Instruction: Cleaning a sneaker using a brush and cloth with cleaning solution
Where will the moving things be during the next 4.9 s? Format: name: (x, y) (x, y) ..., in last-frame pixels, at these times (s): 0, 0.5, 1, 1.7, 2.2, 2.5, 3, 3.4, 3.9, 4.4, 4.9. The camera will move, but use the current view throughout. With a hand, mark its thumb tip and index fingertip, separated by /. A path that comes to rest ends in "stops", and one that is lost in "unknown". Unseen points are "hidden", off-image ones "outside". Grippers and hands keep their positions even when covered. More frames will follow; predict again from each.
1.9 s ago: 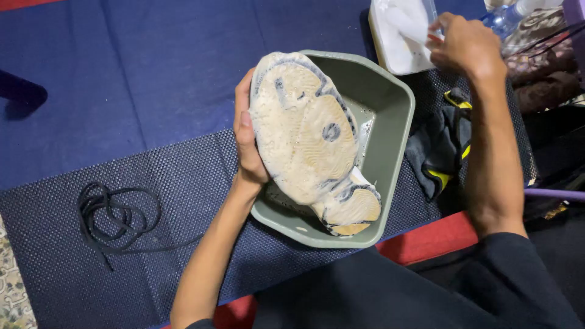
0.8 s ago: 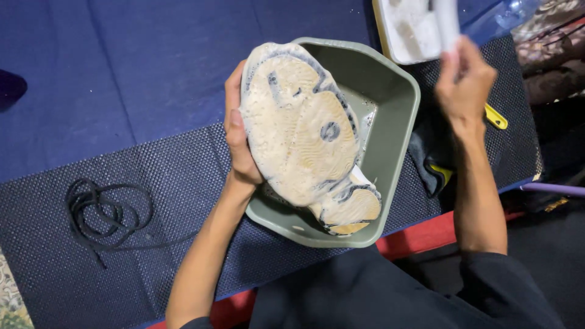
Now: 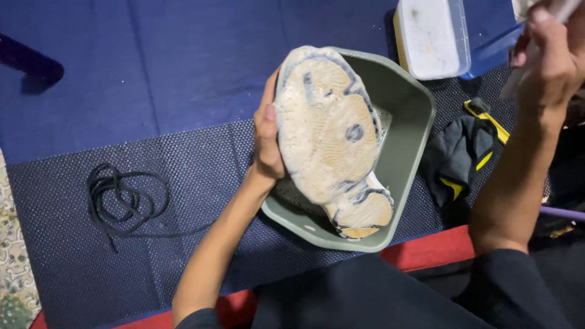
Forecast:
white long-handled brush: (544, 32) (374, 22) outside (357, 10) (371, 48) (405, 112) (415, 153) (435, 142) (438, 40) (460, 95) (461, 139)
right hand: (539, 14)/(538, 4) (339, 37)/(285, 26) (369, 28)/outside (336, 27)/(286, 25) (329, 45)/(292, 55) (321, 182)/(300, 180) (346, 221)/(327, 207) (341, 199)/(334, 189) (331, 116)/(347, 115) (373, 141)/(366, 148) (385, 169)/(372, 174)

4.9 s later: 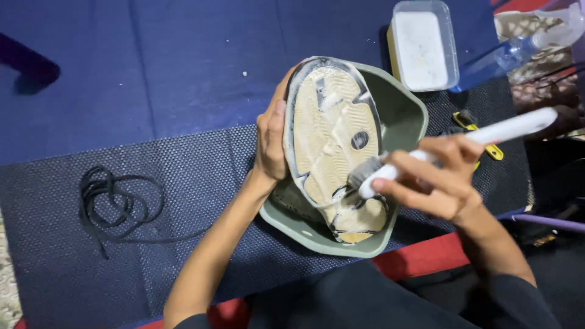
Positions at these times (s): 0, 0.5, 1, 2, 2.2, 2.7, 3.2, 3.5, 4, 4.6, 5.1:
black and white sneaker with tan sole: (335, 151) (334, 150) (334, 150) (337, 153) (334, 152) (334, 161) (338, 160) (336, 164) (328, 142) (335, 151) (336, 149)
white long-handled brush: (459, 146) (469, 129) (464, 129) (463, 125) (450, 135) (446, 61) (391, 13) (394, 29) (413, 99) (443, 127) (438, 165)
right hand: (386, 175)/(374, 179) (389, 172)/(379, 167) (399, 191)/(373, 157) (357, 173)/(366, 166) (344, 208)/(335, 186) (341, 123)/(332, 132) (338, 49)/(303, 57) (303, 117)/(312, 128) (310, 204)/(304, 196) (344, 196)/(325, 191) (339, 227)/(334, 216)

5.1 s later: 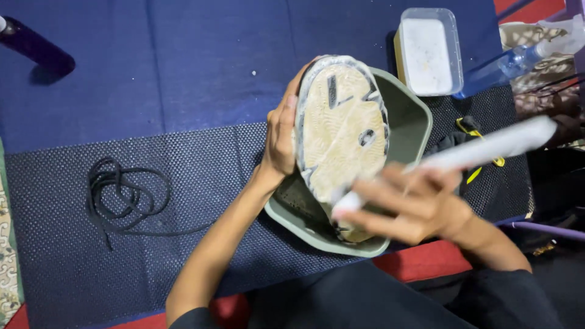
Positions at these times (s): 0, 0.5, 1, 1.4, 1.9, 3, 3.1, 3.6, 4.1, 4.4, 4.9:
black and white sneaker with tan sole: (343, 146) (343, 148) (342, 145) (334, 150) (334, 145) (336, 146) (334, 146) (322, 143) (319, 146) (320, 147) (332, 153)
white long-handled brush: (443, 163) (446, 179) (479, 186) (468, 193) (478, 193) (471, 174) (451, 180) (433, 184) (465, 162) (453, 167) (472, 150)
left hand: (287, 98)/(308, 64) (289, 97)/(310, 65) (286, 99)/(304, 68) (273, 111)/(300, 79) (273, 110)/(308, 89) (285, 112)/(315, 87) (282, 112)/(312, 89) (265, 108)/(297, 90) (257, 111)/(289, 96) (261, 110)/(300, 94) (272, 112)/(302, 126)
right hand: (345, 222)/(340, 211) (373, 218)/(361, 216) (400, 205)/(384, 207) (408, 220)/(388, 229) (422, 216)/(397, 223) (405, 202)/(380, 208) (383, 211)/(361, 215) (375, 217)/(347, 220) (389, 176)/(371, 182) (352, 203)/(354, 191) (371, 177)/(361, 178)

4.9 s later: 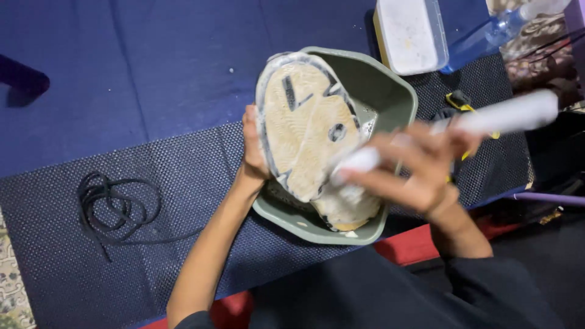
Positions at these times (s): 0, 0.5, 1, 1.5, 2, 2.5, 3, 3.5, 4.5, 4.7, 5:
black and white sneaker with tan sole: (313, 144) (320, 148) (318, 152) (321, 150) (317, 146) (319, 145) (320, 146) (326, 137) (324, 112) stops
white long-handled brush: (448, 130) (445, 41) (373, 8) outside (357, 44) (391, 95) (426, 140) (440, 166) (449, 159) (437, 167) (459, 154)
left hand: (247, 109)/(280, 120) (256, 109)/(283, 136) (256, 109)/(272, 129) (258, 117)/(285, 120) (298, 145)/(291, 122) (264, 119)/(279, 135) (255, 107)/(304, 97) (279, 104)/(289, 65) (263, 64)/(281, 85) (259, 69)/(276, 87) (261, 63)/(277, 82)
right hand: (350, 167)/(339, 169) (359, 78)/(331, 82) (288, 77)/(281, 79) (289, 93)/(276, 91) (286, 171)/(301, 160) (302, 195)/(304, 188) (336, 210)/(327, 200) (358, 217)/(349, 211) (401, 194)/(392, 201) (380, 211)/(383, 184) (430, 191)/(400, 192)

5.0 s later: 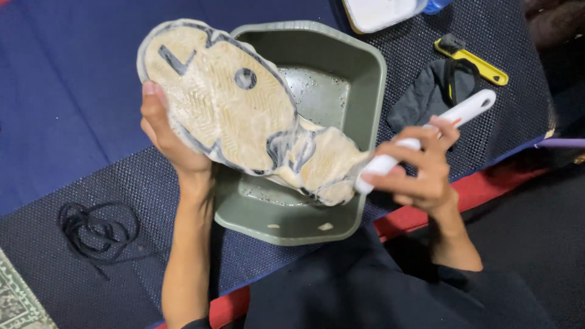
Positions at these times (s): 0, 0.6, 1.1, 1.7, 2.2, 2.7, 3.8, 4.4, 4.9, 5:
black and white sneaker with tan sole: (247, 114) (251, 120) (245, 133) (253, 135) (242, 141) (239, 144) (238, 150) (244, 144) (253, 146) (254, 147)
white long-handled brush: (426, 135) (434, 138) (416, 141) (401, 121) (369, 129) (322, 135) (321, 120) (384, 137) (463, 43) (450, 15)
left hand: (148, 83)/(181, 97) (149, 91)/(177, 101) (150, 95)/(182, 93) (164, 111)/(192, 119) (155, 116)/(173, 135) (153, 115)/(187, 117) (151, 117)/(189, 105) (156, 110)/(183, 127) (157, 119)/(175, 136) (158, 119)/(175, 138)
right hand: (392, 186)/(365, 186) (397, 176)/(369, 190) (355, 186)/(353, 195) (356, 174)/(322, 180) (303, 192)/(296, 192) (261, 224)/(242, 214) (258, 226)/(243, 210) (324, 199)/(318, 208) (431, 35)/outside (410, 6)/outside

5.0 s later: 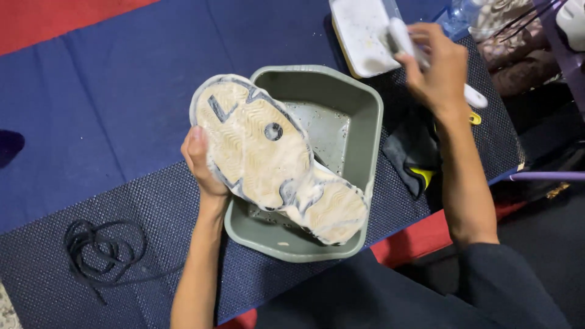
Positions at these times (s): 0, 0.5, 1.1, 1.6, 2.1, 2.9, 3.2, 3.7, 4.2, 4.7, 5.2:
white long-handled brush: (431, 64) (391, 53) (387, 53) (385, 49) (384, 48) (425, 14) (390, 19) (417, 28) (452, 90) (480, 91) (488, 118)
gray and yellow cloth: (414, 151) (414, 151) (414, 151) (414, 151) (414, 151) (414, 151) (414, 151) (414, 151) (414, 151) (414, 151) (436, 92)
left hand: (194, 132)/(203, 152) (194, 130)/(204, 150) (194, 130)/(203, 149) (193, 130)/(202, 150) (195, 129)/(203, 150) (194, 128)/(207, 146) (194, 129)/(208, 146) (194, 130)/(200, 150) (198, 135)/(205, 149) (192, 134)/(203, 147) (193, 137)/(219, 113)
right hand: (400, 56)/(408, 30) (403, 75)/(395, 40) (387, 62)/(395, 55) (382, 58)/(385, 54) (378, 54)/(382, 49) (431, 35)/(429, 10) (406, 59)/(409, 30) (433, 71)/(433, 44) (475, 105)/(465, 103) (499, 114)/(501, 110) (460, 88)/(487, 73)

